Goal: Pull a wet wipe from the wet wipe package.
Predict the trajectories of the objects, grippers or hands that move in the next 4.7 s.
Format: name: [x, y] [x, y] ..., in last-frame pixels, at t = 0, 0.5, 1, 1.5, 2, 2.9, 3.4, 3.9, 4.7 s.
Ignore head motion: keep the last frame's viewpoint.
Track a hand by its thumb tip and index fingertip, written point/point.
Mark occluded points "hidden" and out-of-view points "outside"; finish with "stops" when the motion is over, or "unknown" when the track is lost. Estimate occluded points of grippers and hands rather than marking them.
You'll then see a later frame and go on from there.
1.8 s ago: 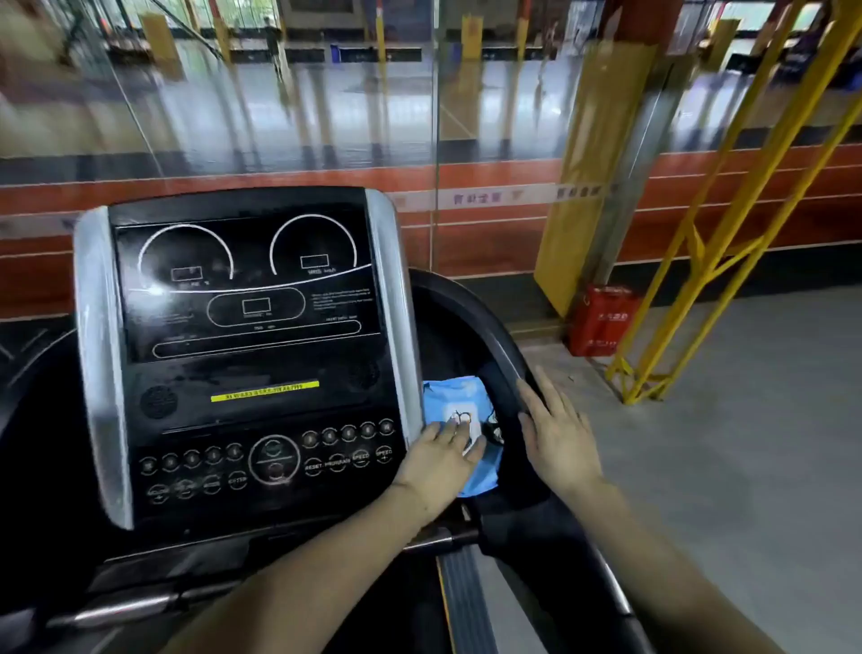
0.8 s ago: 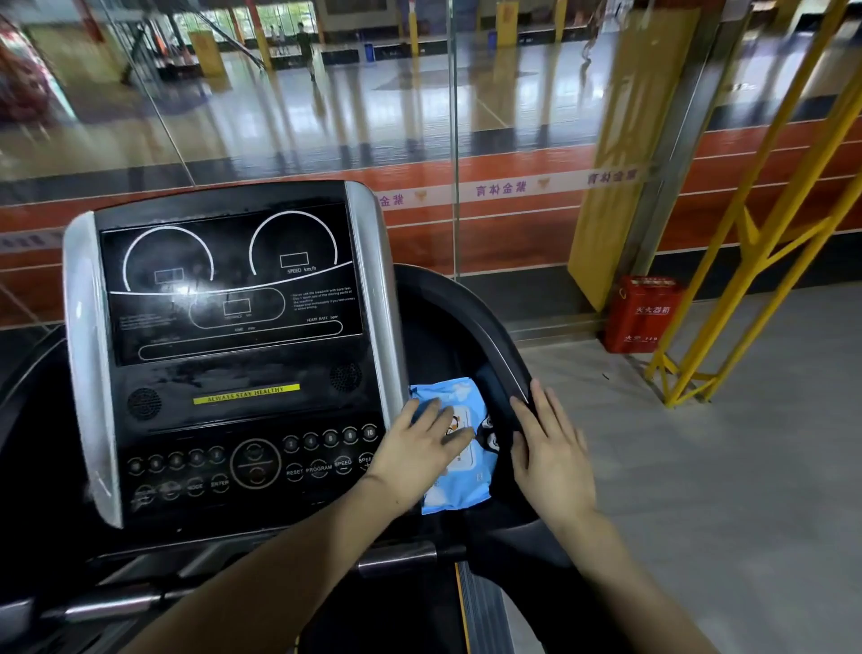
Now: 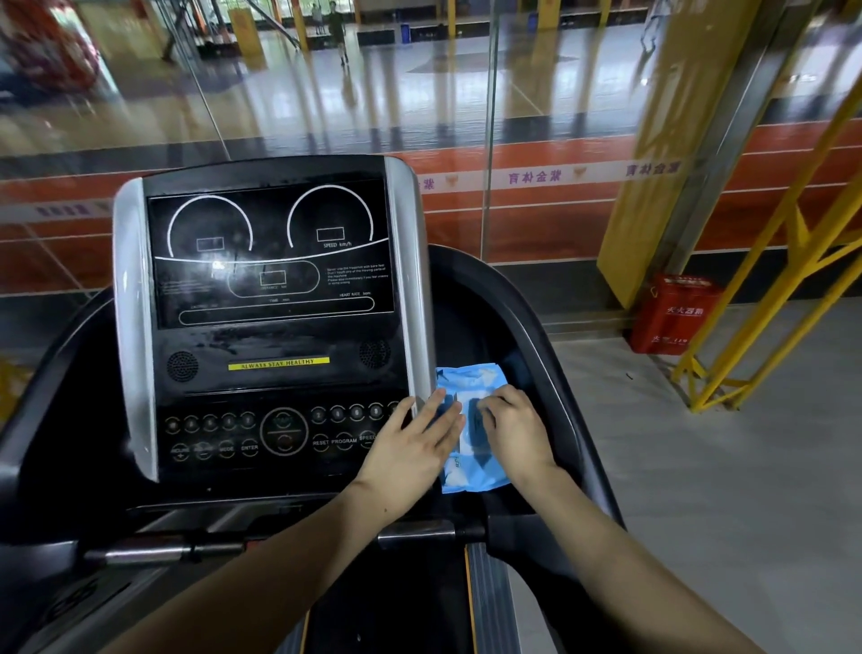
right hand: [489, 417]/[484, 412] [500, 441]/[497, 448] [481, 427]/[483, 429] [492, 416]/[487, 421] [487, 418]/[485, 406] [474, 419]/[473, 402] [470, 435]/[480, 427] [480, 425]/[483, 429] [517, 356]/[516, 370]

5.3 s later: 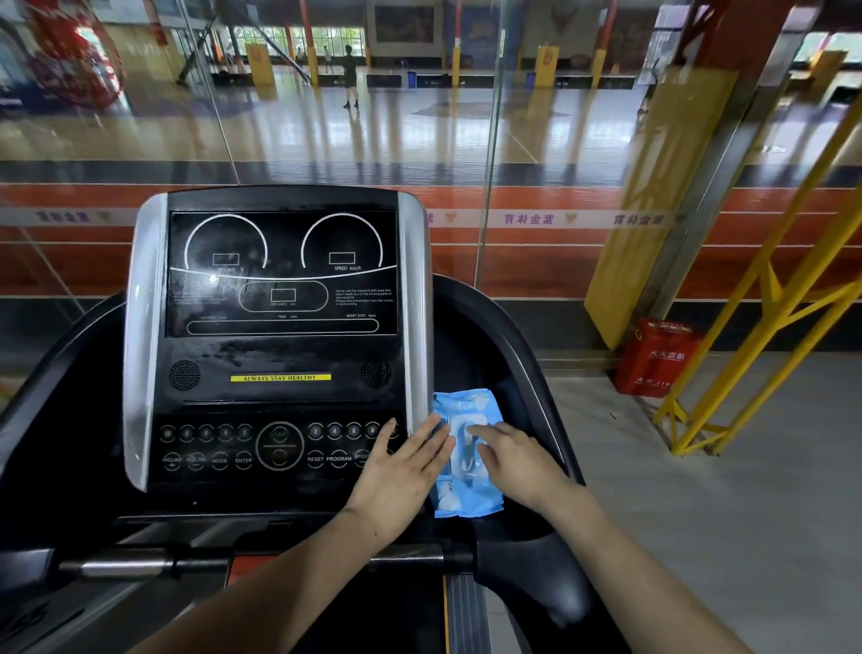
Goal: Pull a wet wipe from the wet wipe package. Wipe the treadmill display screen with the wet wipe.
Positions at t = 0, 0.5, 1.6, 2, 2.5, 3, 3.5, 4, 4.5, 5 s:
blue wet wipe package: [466, 452] [467, 452] [467, 449] [472, 450] [475, 453] [443, 417] stops
white wet wipe: hidden hidden hidden [521, 425] [511, 403] [406, 355] [255, 309] [178, 287] [174, 285] [178, 265]
left hand: [416, 475]/[446, 428] [418, 477]/[447, 428] [422, 471]/[455, 426] [436, 476]/[470, 433] [442, 464]/[461, 426] [386, 354]/[386, 333] [229, 293]/[224, 278] [155, 274]/[160, 244] [154, 270]/[156, 255] [156, 254]/[157, 233]
right hand: [481, 445]/[467, 424] [467, 472]/[470, 447] [479, 418]/[486, 415] [510, 396]/[518, 390] [518, 385]/[520, 363] [398, 322]/[404, 302] [284, 260]/[269, 250] [198, 243]/[193, 217] [203, 257]/[196, 253] [191, 256]/[173, 251]

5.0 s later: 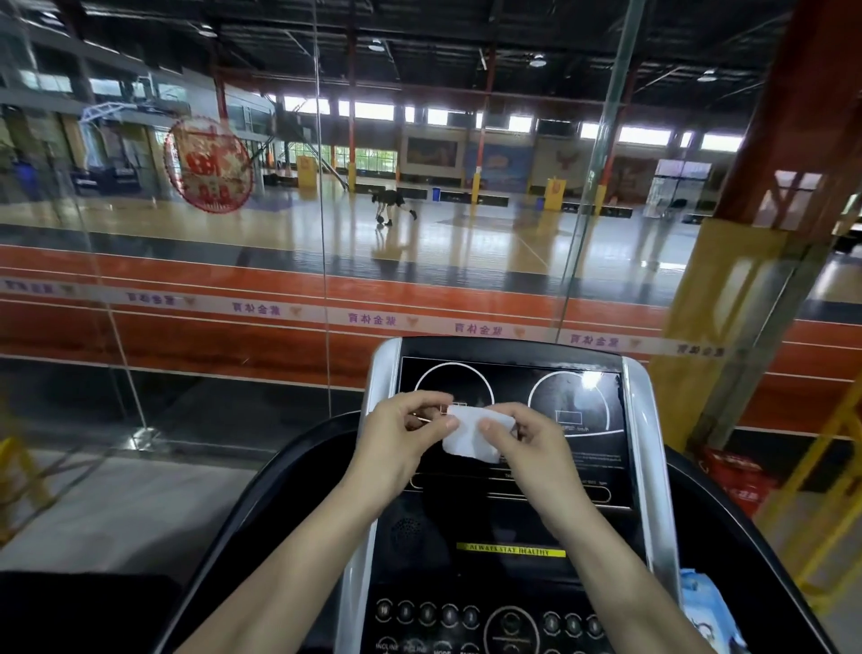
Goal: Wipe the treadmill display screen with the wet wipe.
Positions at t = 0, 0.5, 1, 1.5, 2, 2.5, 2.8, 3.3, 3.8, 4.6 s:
white wet wipe: [475, 433] [431, 436] [411, 357] [417, 380] [411, 417] [415, 388] [410, 457] [422, 437] [436, 373] [459, 475]
left hand: [453, 419]/[455, 398] [425, 418]/[420, 417] [380, 394]/[382, 360] [377, 400]/[379, 362] [377, 399]/[378, 361] [376, 399]/[378, 361] [375, 404]/[377, 362] [375, 408]/[377, 361] [387, 397]/[384, 361] [395, 396]/[384, 363]
right hand: [483, 423]/[475, 419] [426, 427]/[427, 431] [431, 371]/[422, 369] [407, 422]/[412, 381] [406, 467]/[402, 417] [419, 427]/[408, 391] [414, 501]/[398, 458] [424, 484]/[412, 439] [435, 413]/[427, 375] [462, 523]/[448, 475]

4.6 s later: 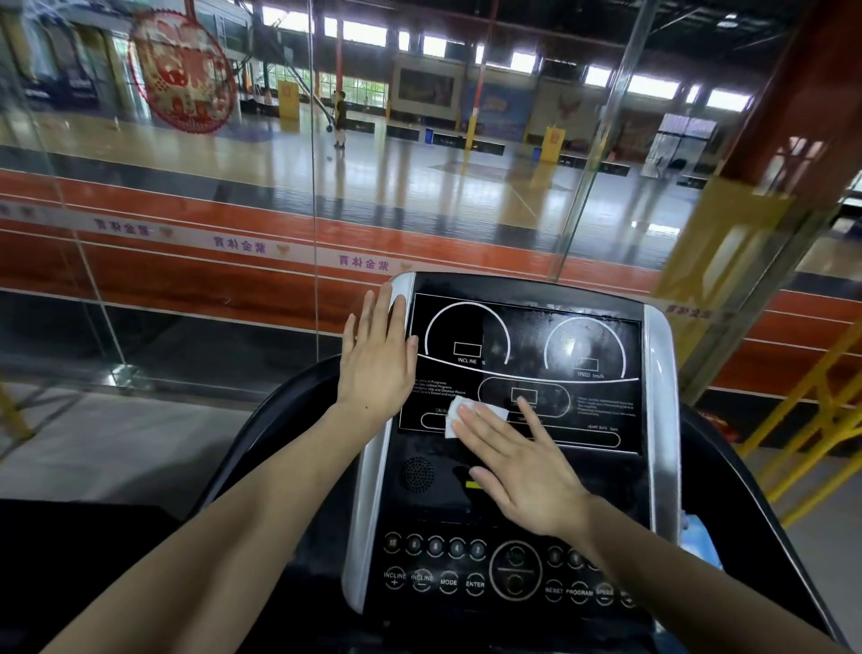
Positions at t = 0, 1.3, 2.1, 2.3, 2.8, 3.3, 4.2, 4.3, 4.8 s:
white wet wipe: [473, 417] [495, 386] [519, 379] [524, 323] [528, 362] [534, 425] [567, 322] [571, 324] [562, 421]
left hand: [408, 335]/[396, 298] [425, 335]/[418, 300] [455, 350]/[452, 318] [455, 349]/[451, 319] [461, 348]/[458, 314] [499, 373]/[496, 337] [505, 345]/[504, 310] [505, 347]/[504, 312] [530, 344]/[529, 305]
right hand: [475, 464]/[461, 417] [492, 433]/[484, 387] [522, 424]/[510, 377] [524, 366]/[517, 325] [527, 404]/[515, 363] [542, 469]/[526, 423] [566, 362]/[558, 321] [570, 362]/[563, 323] [568, 465]/[553, 420]

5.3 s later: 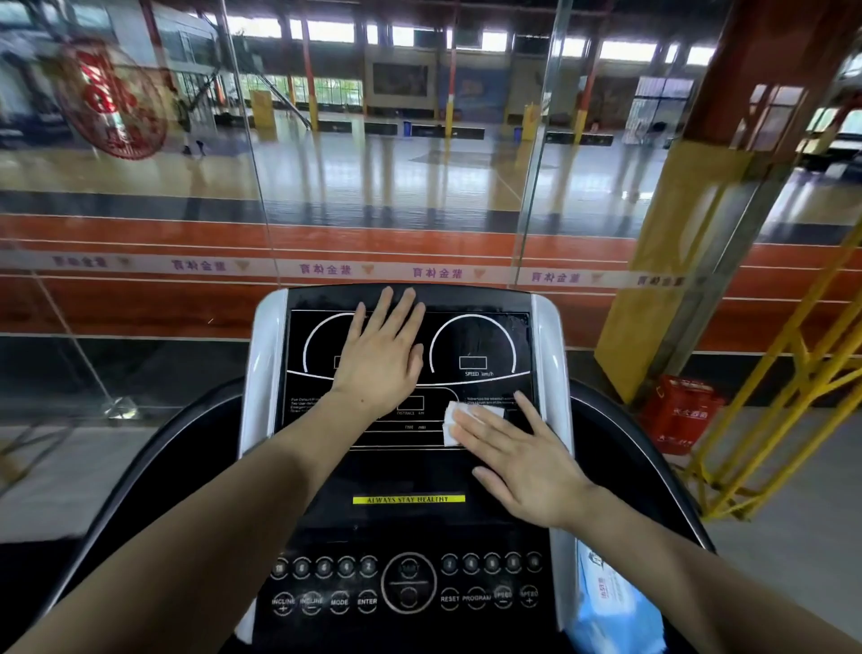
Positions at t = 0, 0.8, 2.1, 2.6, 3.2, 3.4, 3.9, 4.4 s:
white wet wipe: [469, 423] [485, 355] [509, 326] [512, 432] [498, 328] [499, 329] [506, 328] [433, 323]
left hand: [418, 344]/[416, 303] [422, 345]/[417, 300] [441, 346]/[440, 301] [444, 346]/[442, 301] [437, 345]/[440, 301] [436, 344]/[440, 301] [434, 347]/[438, 304] [374, 345]/[381, 305]
right hand: [479, 463]/[459, 421] [483, 397]/[472, 357] [502, 369]/[503, 325] [506, 483]/[506, 431] [476, 360]/[487, 321] [485, 365]/[497, 329] [489, 367]/[508, 326] [414, 358]/[428, 319]

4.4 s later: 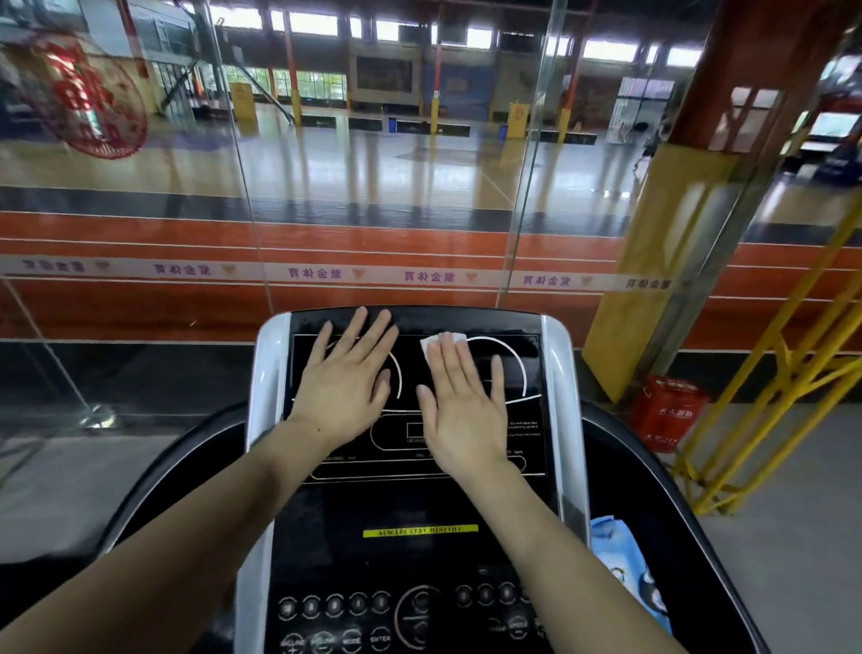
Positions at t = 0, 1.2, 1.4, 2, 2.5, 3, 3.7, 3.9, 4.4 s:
white wet wipe: [443, 347] [398, 345] [333, 345] [363, 365] [517, 350] [511, 379] [301, 370] [306, 406] [490, 376]
left hand: [383, 370]/[389, 327] [272, 395]/[279, 349] [261, 394]/[266, 351] [285, 400]/[289, 356] [411, 391]/[415, 342] [361, 418]/[365, 368] [253, 426]/[259, 375] [261, 426]/[262, 375] [409, 431]/[413, 380]
right hand: [425, 384]/[438, 341] [377, 382]/[395, 339] [320, 385]/[327, 338] [360, 410]/[363, 361] [497, 387]/[518, 344] [474, 413]/[508, 373] [295, 422]/[300, 372] [310, 461]/[302, 407] [478, 425]/[490, 373]

